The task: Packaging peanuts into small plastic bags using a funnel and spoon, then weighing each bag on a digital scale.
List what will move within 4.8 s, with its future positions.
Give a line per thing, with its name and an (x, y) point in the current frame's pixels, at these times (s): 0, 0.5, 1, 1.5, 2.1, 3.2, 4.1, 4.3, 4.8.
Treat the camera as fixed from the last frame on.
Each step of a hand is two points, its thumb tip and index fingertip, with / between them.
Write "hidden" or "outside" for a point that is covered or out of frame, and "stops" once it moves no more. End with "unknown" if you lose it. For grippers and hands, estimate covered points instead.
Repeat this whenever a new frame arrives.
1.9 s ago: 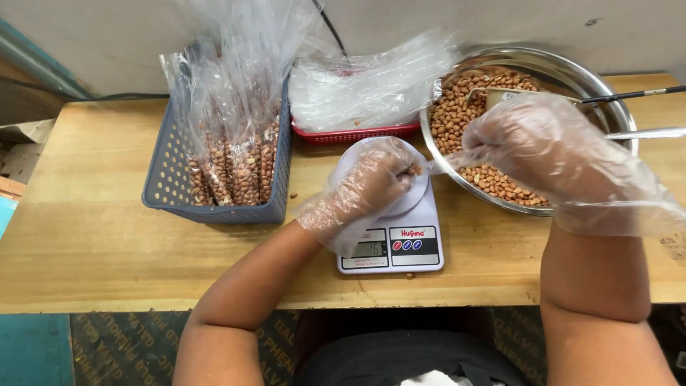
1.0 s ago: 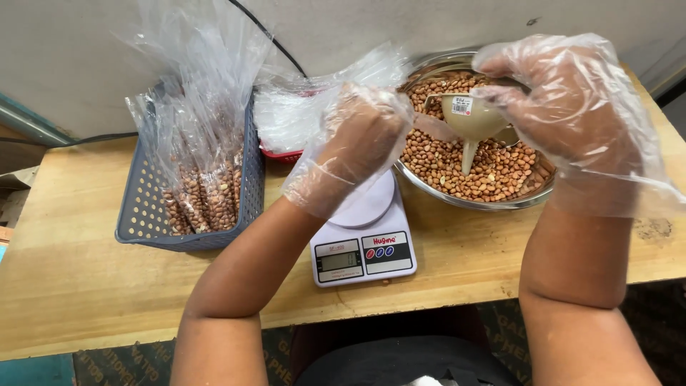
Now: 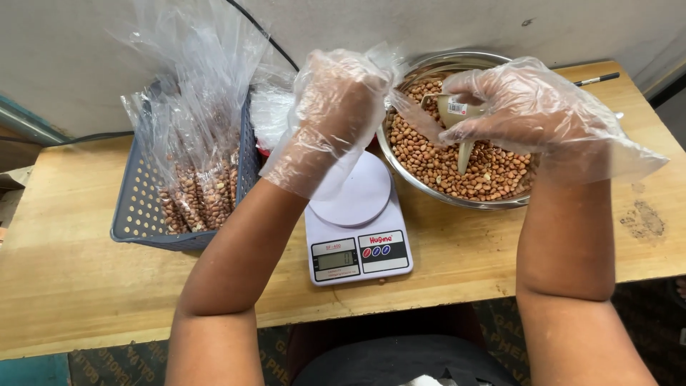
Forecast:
narrow clear plastic bag of peanuts: (399, 102) (377, 131) (357, 181) (346, 192) (346, 192) (346, 174) (98, 184) (97, 209) (156, 199)
left hand: (371, 81)/(379, 93) (361, 145)/(364, 132) (317, 172)/(328, 165) (268, 156)/(305, 148) (307, 160)/(297, 158) (335, 179)/(338, 193) (315, 197)/(317, 195) (301, 190)/(296, 185) (281, 177)/(270, 174)
right hand: (430, 128)/(449, 122) (457, 103)/(455, 113) (443, 163)/(442, 168) (433, 186)/(422, 146) (492, 170)/(482, 118) (375, 163)/(359, 152) (85, 144)/(108, 161) (65, 190)/(111, 203) (140, 182)/(149, 177)

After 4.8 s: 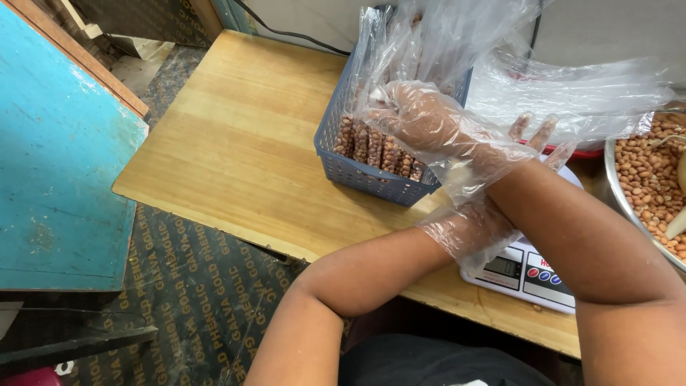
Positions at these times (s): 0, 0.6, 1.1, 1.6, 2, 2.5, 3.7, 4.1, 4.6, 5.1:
narrow clear plastic bag: hidden hidden hidden hidden hidden (674, 84) (616, 194) (626, 207) (628, 218) (655, 253)
left hand: (464, 158)/(461, 151) (580, 220)/(576, 168) (611, 269)/(643, 210) (609, 272)/(625, 213) (614, 270)/(634, 211) (601, 265)/(625, 214) (661, 143)/(658, 120) outside/(675, 158) (682, 185)/(658, 181) outside
right hand: (382, 109)/(384, 106) (593, 76)/(581, 63) outside outside outside outside (602, 246)/(610, 253) (674, 239)/(668, 215) outside outside

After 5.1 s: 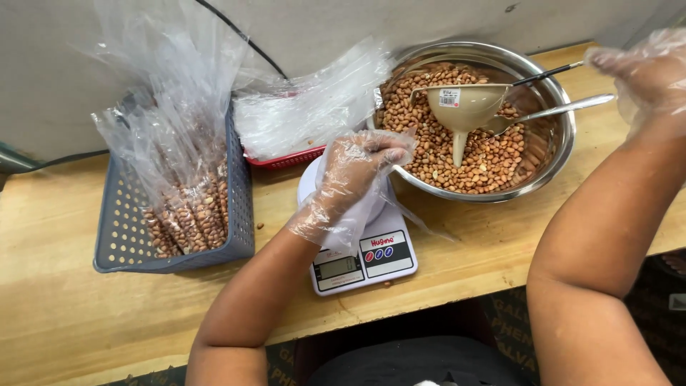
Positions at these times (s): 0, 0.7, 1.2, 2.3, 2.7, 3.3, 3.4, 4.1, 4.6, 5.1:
narrow clear plastic bag: (399, 204) (423, 202) (422, 192) (411, 194) (414, 205) (417, 205) (417, 205) (396, 183) (401, 192) (404, 202)
beige plastic funnel: (464, 107) (480, 89) (512, 40) (455, 72) (444, 84) (422, 77) (423, 78) (414, 95) (427, 91) (427, 81)
metal spoon: (544, 113) (544, 113) (544, 113) (544, 113) (544, 113) (519, 105) (517, 101) (524, 79) (514, 46) (510, 28)
left hand: (409, 150)/(407, 145) (444, 146)/(436, 152) (443, 146)/(432, 148) (430, 136)/(429, 133) (431, 156)/(433, 129) (422, 139)/(418, 114) (421, 141)/(418, 115) (382, 118)/(380, 132) (389, 132)/(386, 139) (400, 135)/(397, 117)
right hand: (571, 51)/(611, 62) (494, 66)/(502, 80) (589, 25)/(570, 23) (507, 82)/(500, 81) (533, 94)/(508, 55) (560, 63)/(565, 65) (554, 58)/(558, 58) (607, 37)/(597, 36) outside outside

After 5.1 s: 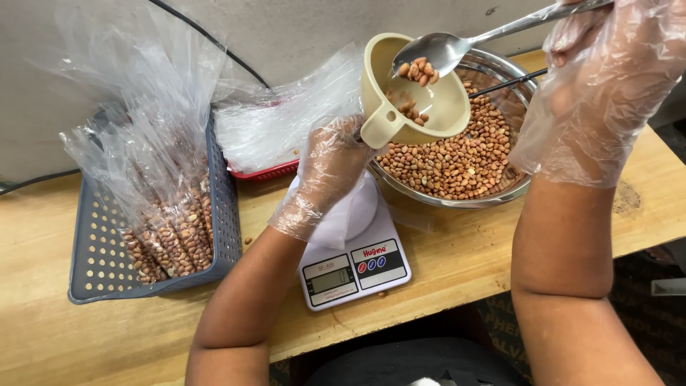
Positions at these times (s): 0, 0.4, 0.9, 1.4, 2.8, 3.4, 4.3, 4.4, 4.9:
narrow clear plastic bag: (394, 212) (391, 207) (384, 194) (378, 186) (366, 180) (368, 182) (348, 148) (345, 142) (353, 152)
beige plastic funnel: (413, 91) (391, 59) (337, 47) (333, 47) (330, 45) (326, 42) (387, 111) (382, 100) (404, 146)
metal spoon: (493, 34) (554, 58) (425, 97) (424, 108) (424, 103) (443, 116) (551, 39) (550, 52) (488, 115)
left hand: (388, 144)/(384, 126) (391, 132)/(395, 116) (364, 119)/(383, 101) (352, 114)/(369, 81) (353, 111)/(370, 98) (353, 113)/(365, 93) (339, 123)/(345, 130) (338, 110)/(346, 120) (378, 142)/(370, 150)
right hand: outside (675, 14)/(680, 19) (502, 17)/(519, 35) (490, 34)/(511, 37) (482, 9)/(493, 37) (539, 45)/(514, 31) (625, 28)/(629, 15) (629, 37)/(602, 9) (497, 73)/(495, 81)

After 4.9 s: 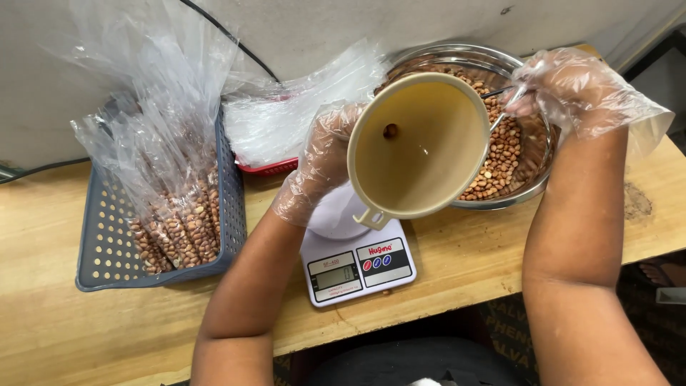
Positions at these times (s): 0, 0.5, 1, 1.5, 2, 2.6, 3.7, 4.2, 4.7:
narrow clear plastic bag: (365, 149) (375, 161) (376, 159) (376, 157) (377, 155) (369, 143) (364, 161) (361, 167) (363, 174)
beige plastic funnel: (418, 145) (370, 49) (417, 115) (410, 98) (351, 50) (417, 99) (400, 60) (338, 35) (318, 33)
metal spoon: (502, 116) (515, 80) (531, 72) (538, 70) (497, 120) (527, 68) (495, 9) (498, 166) (444, 144)
left hand: (391, 140)/(383, 148) (374, 120)/(388, 112) (372, 120)/(376, 127) (369, 107)/(372, 128) (383, 113)/(389, 98) (372, 114)/(373, 106) (382, 129)/(379, 113) (359, 115)/(382, 93) (343, 107)/(362, 86)
right hand: (513, 73)/(511, 82) (562, 19)/(567, 31) (628, 12)/(577, 31) (607, 8)/(580, 27) (510, 79)/(509, 86) (586, 21)/(583, 21) (552, 112)/outside (604, 42)/outside (519, 43)/(503, 78)

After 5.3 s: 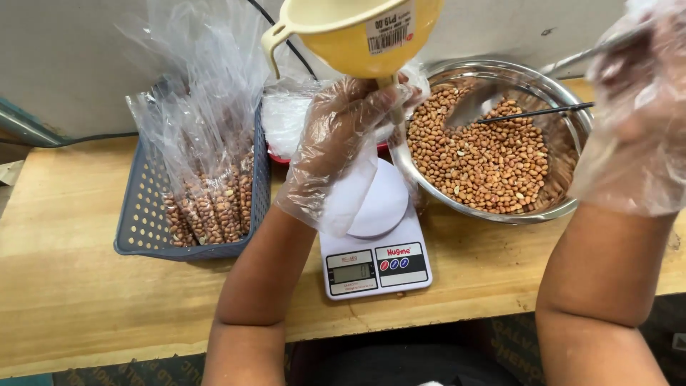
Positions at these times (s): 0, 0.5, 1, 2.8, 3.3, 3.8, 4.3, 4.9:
narrow clear plastic bag: (405, 166) (405, 170) (411, 186) (408, 174) (412, 186) (420, 187) (412, 177) (405, 160)
beige plastic funnel: (362, 32) (409, 35) (432, 104) (418, 54) (421, 119) (450, 70) (419, 47) (339, 38)
metal spoon: (541, 72) (520, 138) (552, 91) (520, 133) (535, 106) (519, 111) (492, 119) (544, 147)
left hand: (393, 97)/(394, 63) (414, 110)/(416, 75) (390, 122)/(396, 132) (367, 99)/(428, 108) (376, 144)/(378, 163) (412, 103)/(439, 94) (421, 122)/(437, 98) (390, 90)/(393, 64)
right hand: (673, 37)/(658, 13) (592, 114)/(553, 96) (616, 50)/(616, 53) (553, 87)/(551, 90) (580, 53)/(585, 57) unknown

